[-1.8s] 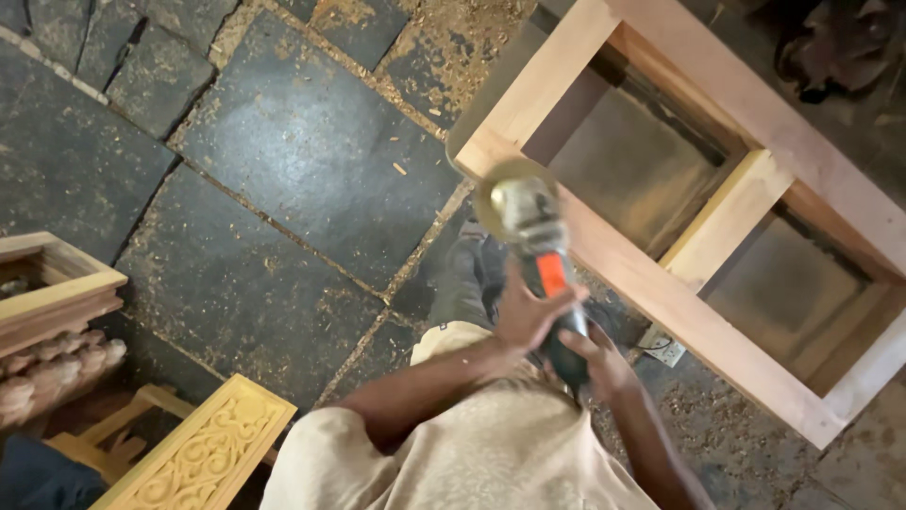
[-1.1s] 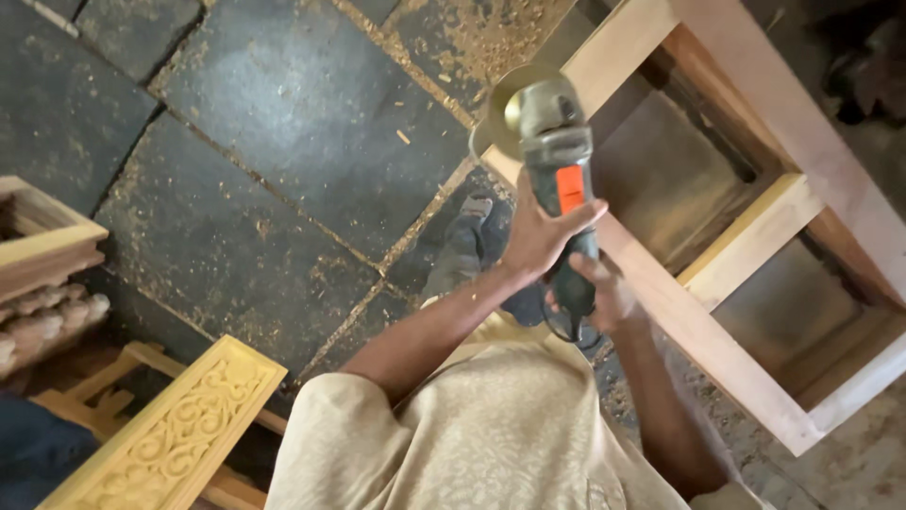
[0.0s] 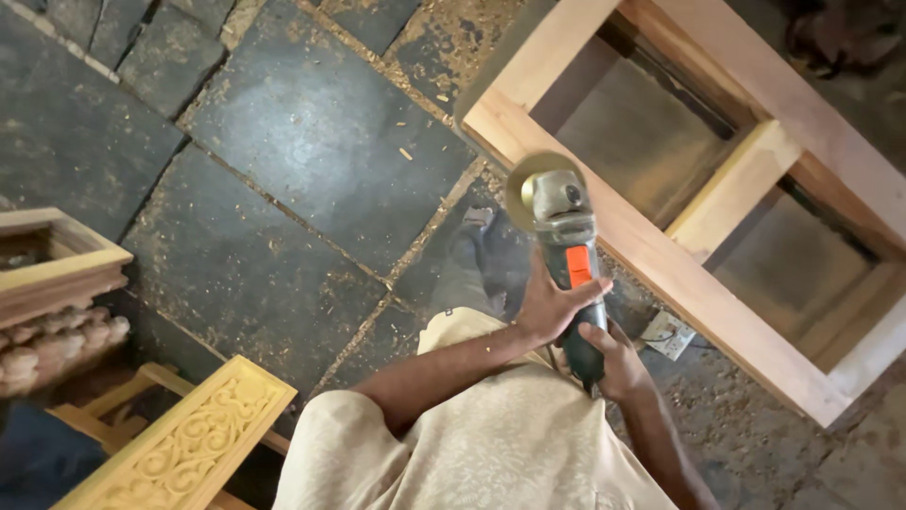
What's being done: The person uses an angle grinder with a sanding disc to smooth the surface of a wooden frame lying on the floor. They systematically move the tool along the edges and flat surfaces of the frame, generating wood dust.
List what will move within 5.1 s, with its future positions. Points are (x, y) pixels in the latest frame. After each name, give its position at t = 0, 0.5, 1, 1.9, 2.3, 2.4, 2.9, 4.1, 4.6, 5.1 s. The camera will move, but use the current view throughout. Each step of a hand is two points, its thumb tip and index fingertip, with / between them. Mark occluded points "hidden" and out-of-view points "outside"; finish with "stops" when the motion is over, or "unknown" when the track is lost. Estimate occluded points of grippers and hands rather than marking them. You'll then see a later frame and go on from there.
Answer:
angle grinder with orange switch: (568, 255) (725, 369) (616, 275) (618, 103) (592, 129) (582, 138) (561, 156) (531, 170) (604, 54) (687, 98)
left hand: (607, 283)/(572, 240) (774, 428)/(773, 364) (659, 314)/(638, 256) (653, 120)/(612, 86) (628, 146)/(584, 109) (619, 153)/(572, 118) (597, 167)/(560, 135) (568, 180)/(534, 150) (646, 64)/(610, 34) (728, 122)/(691, 77)
right hand: (586, 325)/(568, 323) (700, 422)/(665, 402) (608, 350)/(595, 335) (623, 186)/(593, 191) (608, 215)/(575, 216) (603, 221)/(571, 223) (585, 232)/(563, 231) (564, 242)/(546, 236) (615, 140)/(593, 144) (675, 183)/(646, 187)

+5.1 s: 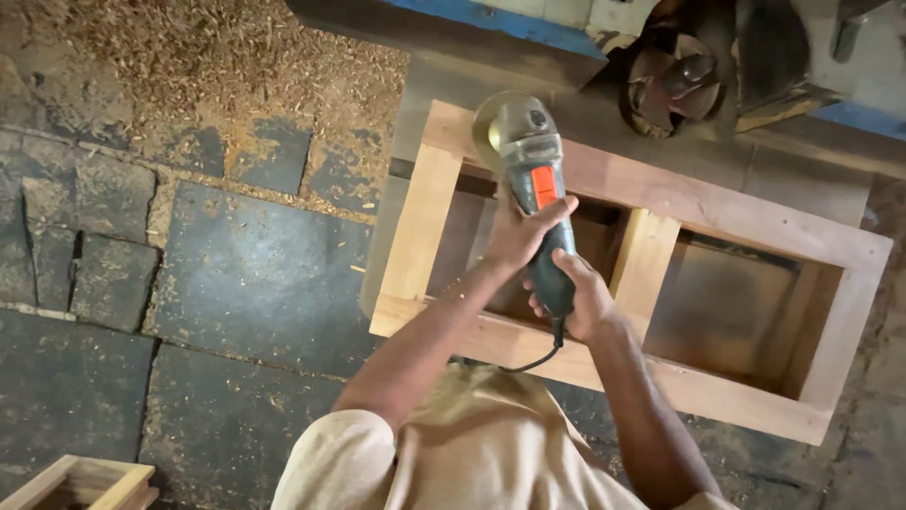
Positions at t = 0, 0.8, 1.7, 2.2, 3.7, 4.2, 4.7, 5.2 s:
angle grinder with orange switch: (537, 184) (628, 213) (457, 196) (422, 266) (616, 331) (471, 305) (437, 163) (471, 153)
left hand: (569, 201)/(532, 167) (659, 241)/(624, 191) (483, 204)/(435, 183) (446, 269)/(405, 252) (651, 368)/(604, 301) (497, 323)/(460, 284) (460, 174)/(438, 149) (492, 160)/(463, 145)
right hand: (561, 250)/(543, 257) (631, 280)/(593, 285) (503, 247)/(480, 264) (485, 307)/(470, 310) (627, 399)/(595, 400) (507, 375)/(501, 357) (465, 229)/(458, 235) (496, 217)/(477, 230)

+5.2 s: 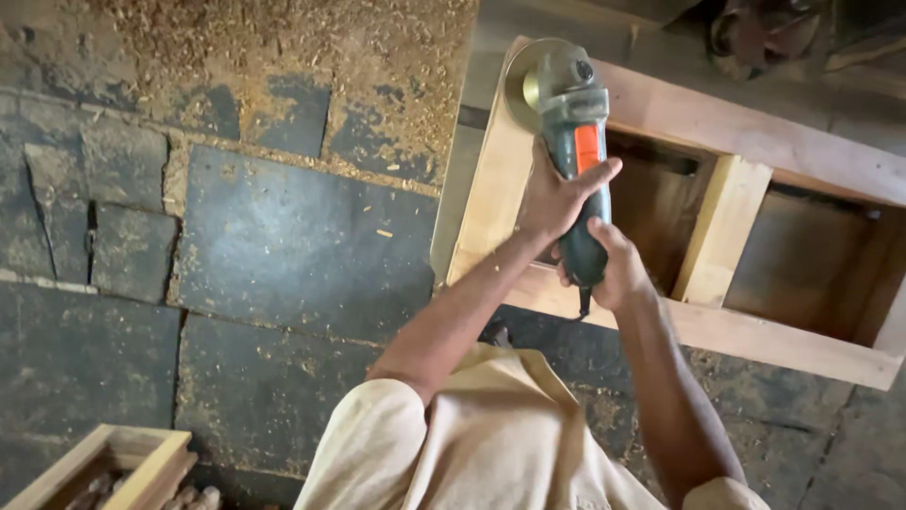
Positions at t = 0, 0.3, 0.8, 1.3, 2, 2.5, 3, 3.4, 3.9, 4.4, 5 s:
angle grinder with orange switch: (576, 146) (557, 191) (531, 230) (513, 272) (561, 105) (542, 151) (504, 230) (489, 279) (532, 296) (660, 330) (482, 266)
left hand: (613, 161)/(569, 137) (593, 212)/(549, 177) (563, 244)/(526, 217) (543, 290)/(505, 253) (594, 113)/(552, 90) (577, 164)/(529, 141) (536, 246)/(492, 216) (520, 294)/(479, 260) (564, 319)/(522, 276) (692, 369)/(646, 295) (521, 286)/(494, 253)
right hand: (597, 216)/(569, 227) (581, 262)/(553, 268) (560, 294)/(539, 292) (544, 335)/(533, 317) (583, 174)/(561, 186) (577, 220)/(550, 234) (546, 291)/(524, 294) (527, 337)/(513, 326) (558, 358)/(541, 349) (655, 394)/(623, 377) (509, 334)/(499, 307)

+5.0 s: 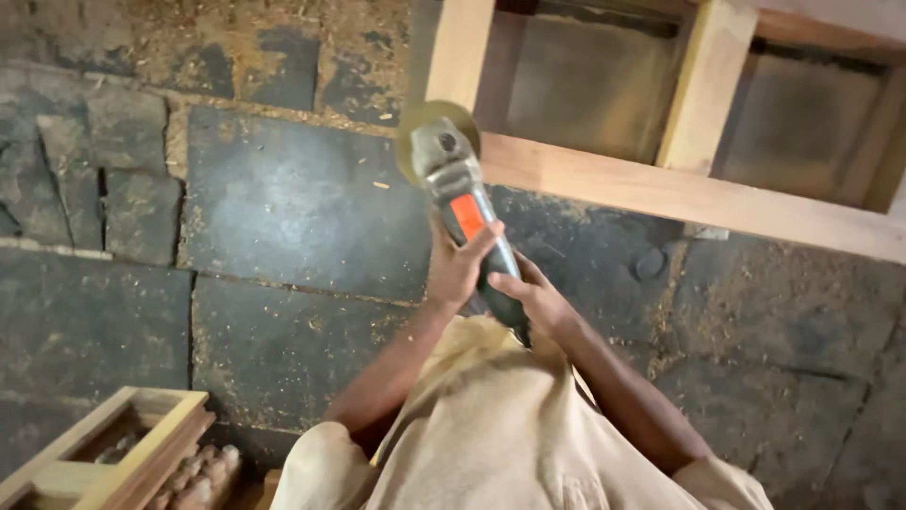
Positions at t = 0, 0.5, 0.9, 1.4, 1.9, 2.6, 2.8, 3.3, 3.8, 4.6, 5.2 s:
angle grinder with orange switch: (463, 210) (607, 213) (668, 229) (818, 284) (846, 305) (548, 204) (486, 194) (613, 248) (821, 322) (844, 283) (664, 244)
left hand: (498, 225)/(472, 194) (647, 239)/(612, 190) (713, 258)/(682, 216) (866, 322)/(824, 264) (899, 347)/(847, 280) (594, 223)/(548, 181) (531, 208)/(493, 185) (665, 272)/(620, 228) (874, 366)/(835, 311) outside/(837, 261) (725, 269)/(666, 216)
right hand: (498, 277)/(490, 252) (612, 284)/(593, 273) (666, 298)/(642, 286) (803, 351)/(759, 332) (816, 362)/(774, 340) (569, 272)/(558, 259) (519, 262)/(510, 245) (629, 318)/(609, 295) (799, 385)/(762, 364) (823, 346)/(778, 331) (666, 312)/(642, 306)

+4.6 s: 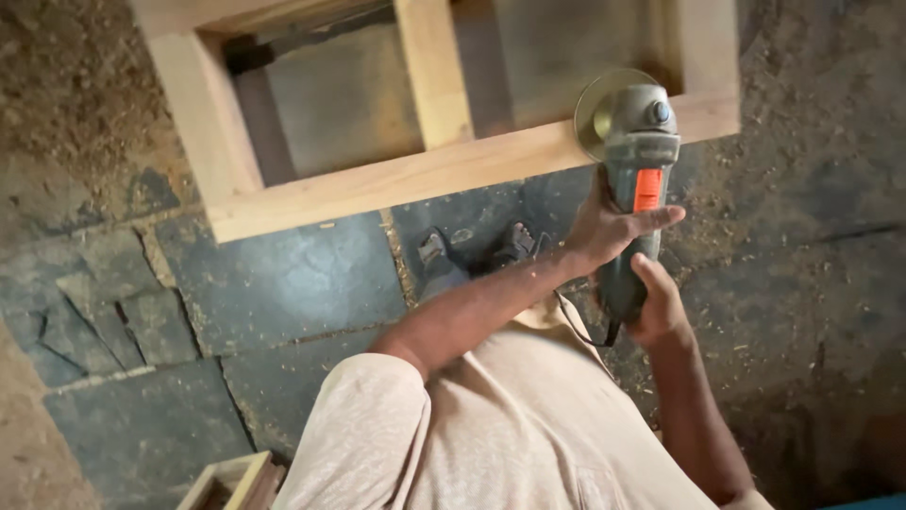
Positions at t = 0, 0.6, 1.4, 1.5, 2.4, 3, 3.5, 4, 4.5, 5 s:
angle grinder with orange switch: (636, 184) (430, 223) (307, 246) (322, 244) (442, 222) (552, 205) (618, 204) (711, 179) (654, 200) (347, 228)
left hand: (675, 212)/(628, 161) (423, 248)/(399, 204) (302, 258)/(290, 237) (328, 255)/(287, 228) (448, 237)/(404, 203) (582, 222)/(532, 183) (657, 222)/(608, 174) (761, 206)/(697, 149) (692, 230)/(637, 171) (350, 241)/(322, 214)
right hand: (642, 258)/(611, 253) (479, 279)/(475, 277) (368, 281)/(382, 259) (385, 280)/(397, 257) (509, 268)/(510, 252) (608, 265)/(592, 255) (666, 270)/(645, 262) (736, 255)/(701, 247) (672, 277)/(643, 266) (405, 277)/(413, 248)

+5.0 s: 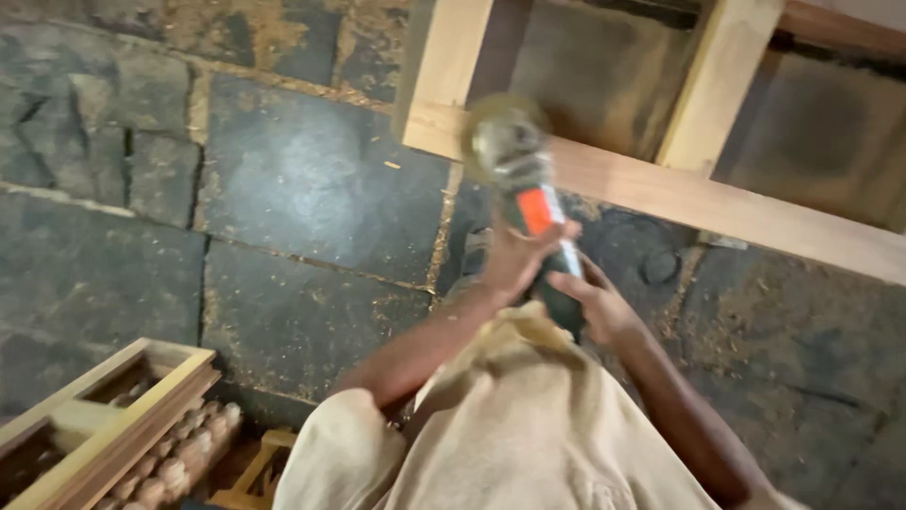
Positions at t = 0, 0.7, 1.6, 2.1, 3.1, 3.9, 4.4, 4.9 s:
angle grinder with orange switch: (528, 205) (628, 277) (859, 313) (755, 273) (564, 194) (495, 202) (661, 277) (827, 324)
left hand: (568, 227)/(521, 182) (683, 303)/(639, 255) (904, 362)/(846, 290) (795, 310)/(760, 259) (592, 218)/(559, 179) (526, 214)/(496, 186) (712, 303)/(675, 253) (879, 370)/(838, 308)
right hand: (557, 279)/(555, 251) (651, 352)/(638, 313) (823, 374)/(778, 353) (728, 335)/(693, 322) (571, 261)/(545, 267) (521, 270)/(521, 247) (658, 344)/(642, 324) (796, 383)/(754, 361)

